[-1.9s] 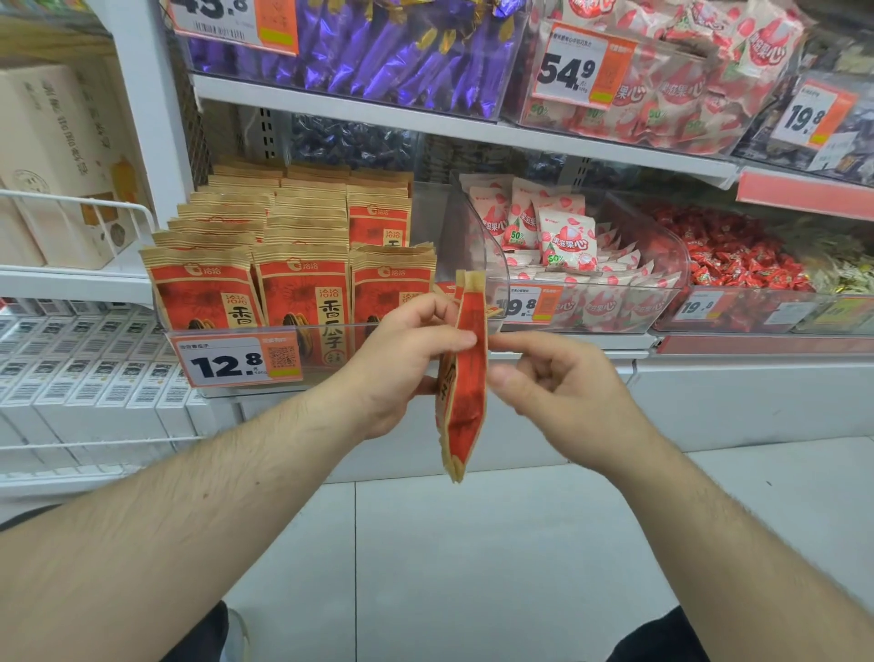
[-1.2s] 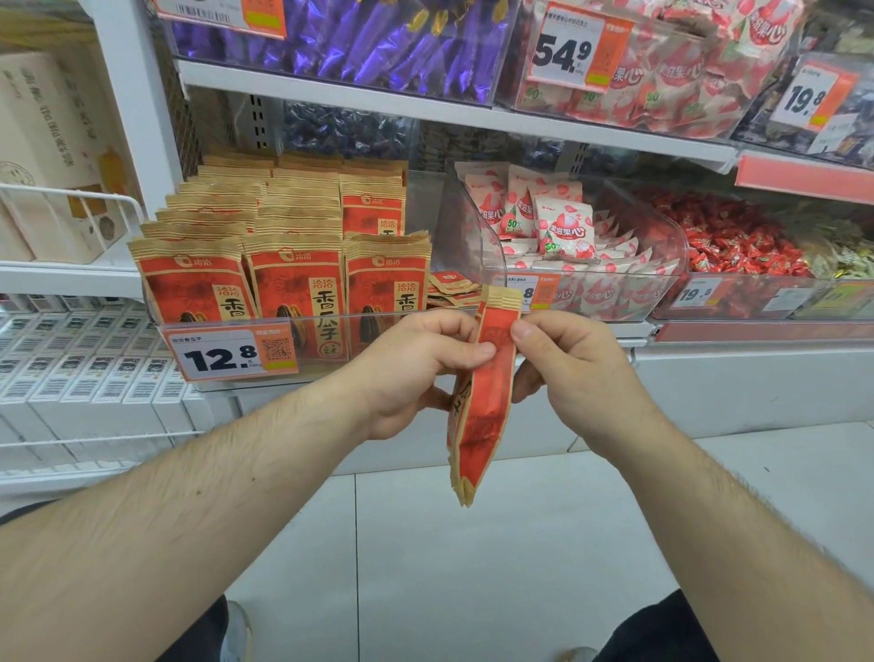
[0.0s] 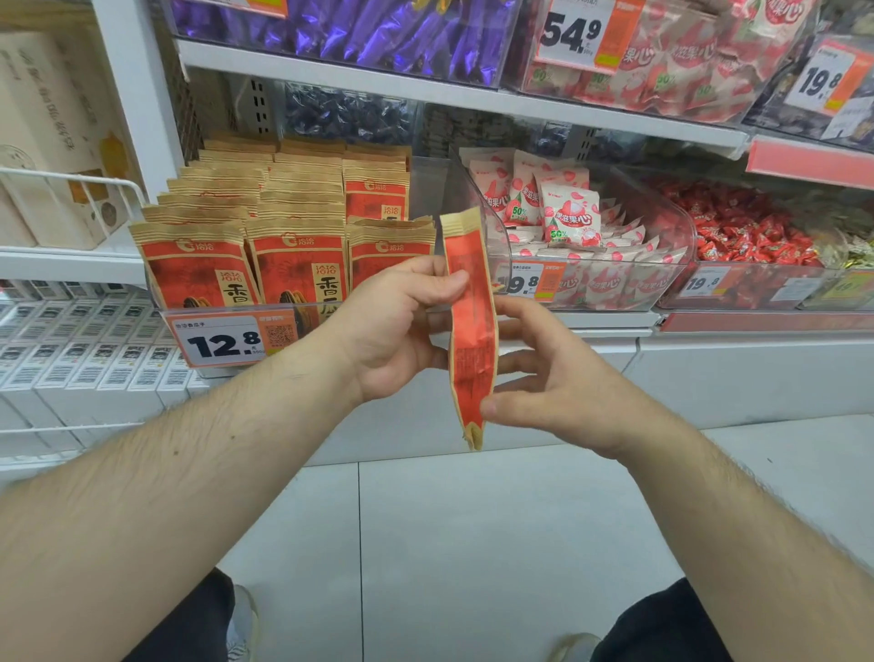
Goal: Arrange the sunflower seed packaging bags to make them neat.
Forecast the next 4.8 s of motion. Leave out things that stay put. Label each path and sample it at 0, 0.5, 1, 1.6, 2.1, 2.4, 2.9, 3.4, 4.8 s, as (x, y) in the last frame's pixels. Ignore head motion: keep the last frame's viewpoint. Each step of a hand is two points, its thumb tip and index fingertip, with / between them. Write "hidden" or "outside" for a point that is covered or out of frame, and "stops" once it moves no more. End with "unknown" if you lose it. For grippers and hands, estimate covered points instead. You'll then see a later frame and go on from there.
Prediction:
red and gold sunflower seed bags: (471, 329) (459, 315) (474, 291) (506, 361) (508, 323) (511, 311) (512, 305) (509, 303) (497, 324)
left hand: (475, 284)/(483, 269) (464, 271)/(476, 267) (446, 243)/(449, 266) (479, 341)/(459, 338) (456, 316)/(447, 319) (449, 306)/(448, 320) (444, 301)/(461, 300) (442, 294)/(457, 297) (457, 283)/(445, 288)
right hand: (475, 410)/(467, 304) (476, 407)/(467, 290) (451, 393)/(501, 262) (490, 315)/(565, 265) (527, 296)/(542, 291) (506, 318)/(538, 301) (532, 309)/(544, 301) (593, 316)/(553, 290) (547, 299)/(526, 318)

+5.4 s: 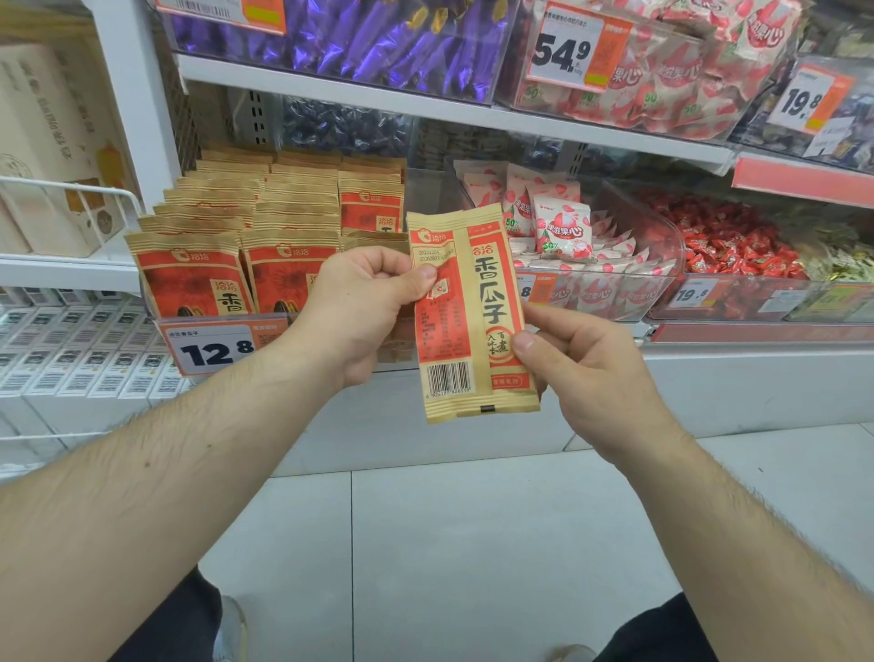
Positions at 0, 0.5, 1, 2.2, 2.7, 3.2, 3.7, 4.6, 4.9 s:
red and gold sunflower seed bags: (472, 314) (489, 295) (504, 280) (492, 294) (490, 317) (501, 376) (493, 397) (469, 351) (467, 361)
left hand: (433, 270)/(422, 279) (475, 294)/(482, 284) (488, 269)/(500, 270) (470, 319)/(499, 285) (491, 347)/(479, 295) (507, 415)/(482, 367) (504, 342)/(509, 335) (478, 295)/(483, 284) (479, 306)/(486, 292)
right hand: (513, 332)/(494, 300) (534, 304)/(533, 259) (476, 337)/(556, 247) (507, 330)/(519, 271) (499, 375)/(487, 330) (532, 314)/(529, 333) (502, 332)/(498, 349) (475, 445)/(509, 412) (477, 448)/(503, 432)

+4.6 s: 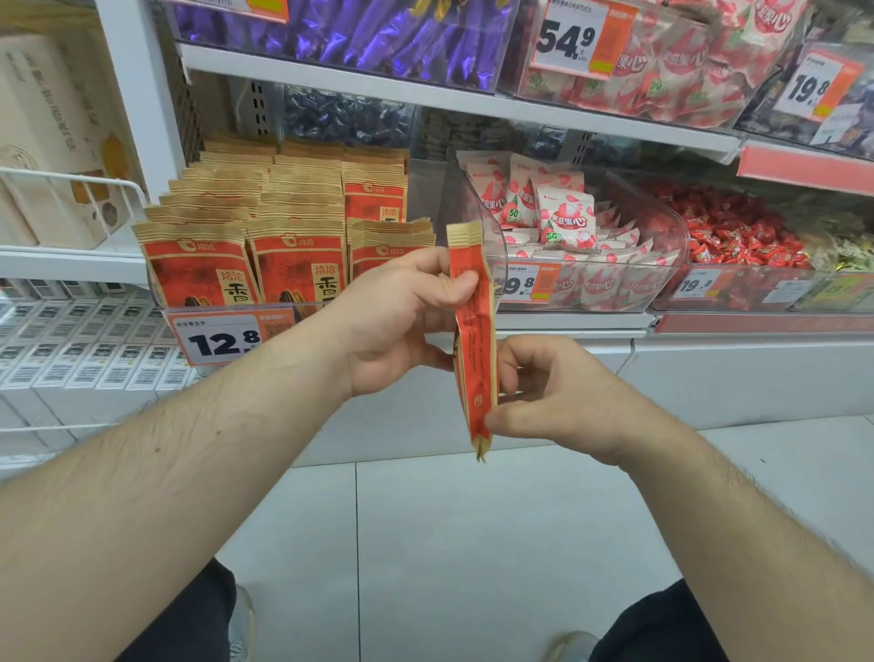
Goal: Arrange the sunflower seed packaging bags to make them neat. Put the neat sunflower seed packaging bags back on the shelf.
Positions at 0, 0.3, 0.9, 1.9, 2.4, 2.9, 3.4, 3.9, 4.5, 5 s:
red and gold sunflower seed bags: (474, 338) (472, 348) (491, 318) (506, 105) (389, 176) (389, 193) (379, 222) stops
red and gold sunflower seed bags: hidden hidden hidden hidden hidden hidden hidden hidden (481, 121) (504, 301)
left hand: (484, 283)/(488, 272) (484, 294)/(491, 280) (480, 279)/(472, 285) (386, 266)/(382, 210) (375, 272)/(373, 250) (378, 258)/(374, 240) (383, 263)/(373, 245) (388, 246)/(379, 220) (386, 249)/(376, 227) (370, 246)/(390, 224)
right hand: (481, 431)/(514, 398) (483, 434)/(508, 418) (468, 399)/(517, 383) (544, 117)/(534, 117) (404, 163)/(398, 175) (403, 181)/(400, 193) (381, 221)/(382, 234) (385, 226)/(377, 211) (541, 104)/(535, 107) (579, 209)/(552, 232)

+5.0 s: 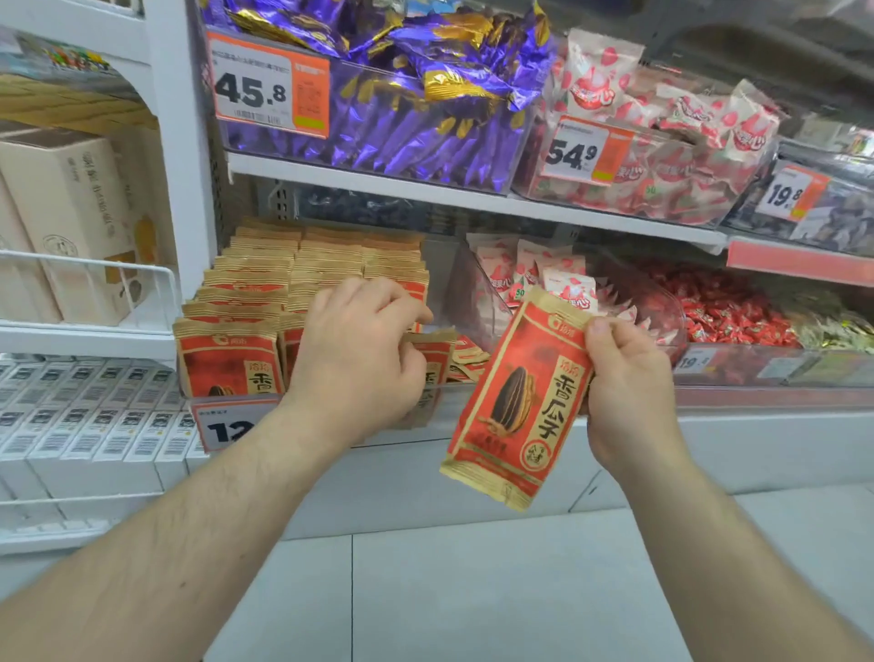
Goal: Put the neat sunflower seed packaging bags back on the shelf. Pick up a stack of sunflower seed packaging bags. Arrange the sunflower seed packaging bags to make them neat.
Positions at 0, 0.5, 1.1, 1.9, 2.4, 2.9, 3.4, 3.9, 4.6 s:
red and gold sunflower seed bags: (526, 399) (525, 456) (526, 447) (505, 406) (497, 405) (500, 401) (494, 470) (501, 482) (493, 467)
left hand: (401, 346)/(418, 323) (511, 487)/(515, 450) (504, 472)/(505, 450) (489, 426)/(493, 410) (481, 420)/(489, 412) (479, 409)/(461, 384) (538, 481)/(492, 442) (529, 438)/(503, 456) (507, 412)/(512, 427)
right hand: (597, 316)/(572, 337) (571, 369)/(557, 395) (575, 372)/(552, 403) (541, 402)/(524, 422) (522, 442)/(514, 419) (490, 492)/(495, 368) (518, 432)/(509, 420) (534, 413)/(516, 445) (506, 441)/(503, 432)

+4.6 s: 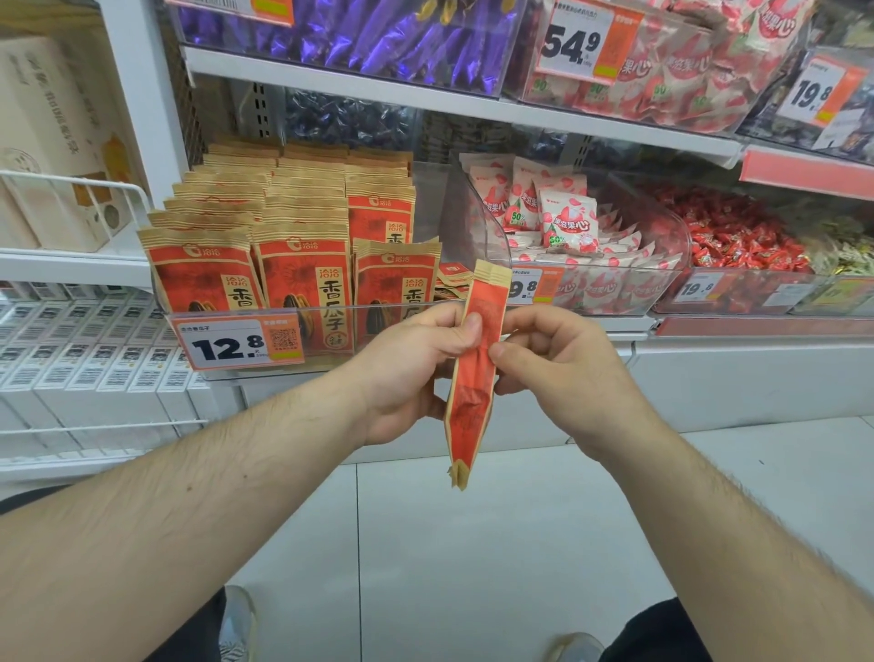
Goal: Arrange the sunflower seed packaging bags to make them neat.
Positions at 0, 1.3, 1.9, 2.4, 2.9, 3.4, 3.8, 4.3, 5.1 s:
red and gold sunflower seed bags: (474, 373) (453, 324) (476, 316) (475, 338) (494, 368) (494, 349) (485, 330) (472, 323) (475, 313)
left hand: (488, 317)/(494, 333) (456, 269)/(476, 277) (442, 261)/(469, 284) (445, 317)/(433, 326) (465, 342)/(445, 356) (462, 317)/(456, 334) (448, 299)/(452, 318) (438, 290)/(444, 307) (445, 296)/(447, 289)
right hand: (487, 348)/(484, 337) (465, 423)/(464, 294) (442, 414)/(495, 276) (508, 318)/(527, 281) (557, 296)/(541, 318) (542, 304)/(523, 313) (527, 317)/(510, 319) (509, 339)/(503, 340) (473, 414)/(469, 300)

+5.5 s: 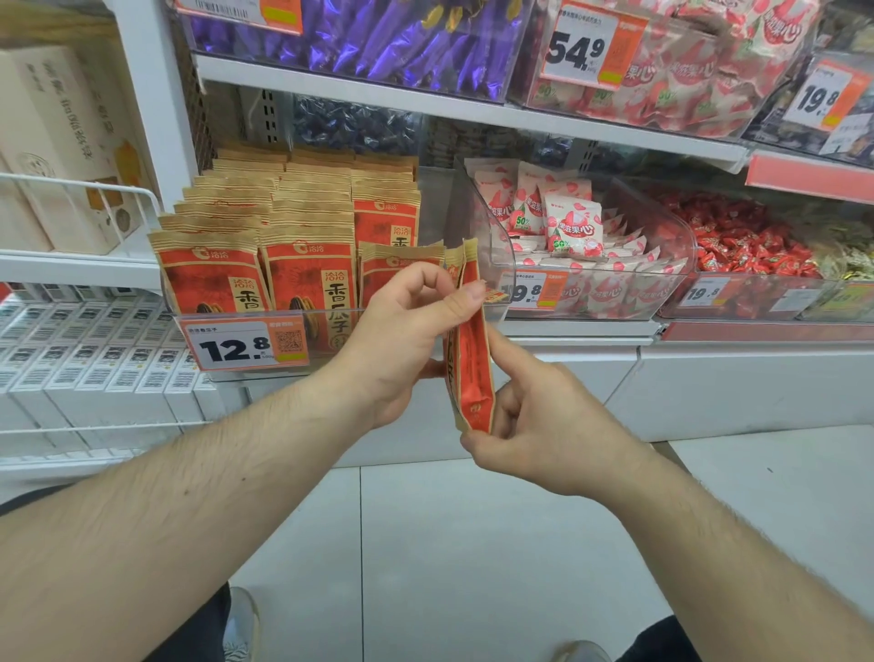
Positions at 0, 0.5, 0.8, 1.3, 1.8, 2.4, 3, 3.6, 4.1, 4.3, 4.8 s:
red and gold sunflower seed bags: (470, 341) (472, 377) (479, 390) (481, 392) (473, 377) (459, 350) (462, 344) (478, 324) (505, 347) (524, 331) (519, 326)
left hand: (487, 288)/(458, 301) (505, 339)/(491, 348) (501, 341)/(485, 354) (494, 326)/(472, 341) (482, 309)/(458, 324) (463, 281)/(454, 293) (449, 272)/(447, 288) (441, 294)/(426, 297) (474, 332)/(485, 338) (475, 325)/(475, 332) (465, 320)/(468, 317)
right hand: (462, 435)/(451, 294) (502, 335)/(491, 380) (521, 322)/(495, 369) (498, 354)/(475, 333) (486, 385)/(467, 340) (477, 449)/(462, 315) (476, 437)/(468, 305) (458, 405)/(528, 264) (498, 331)/(524, 311) (484, 349)/(537, 299) (525, 332)/(540, 294)

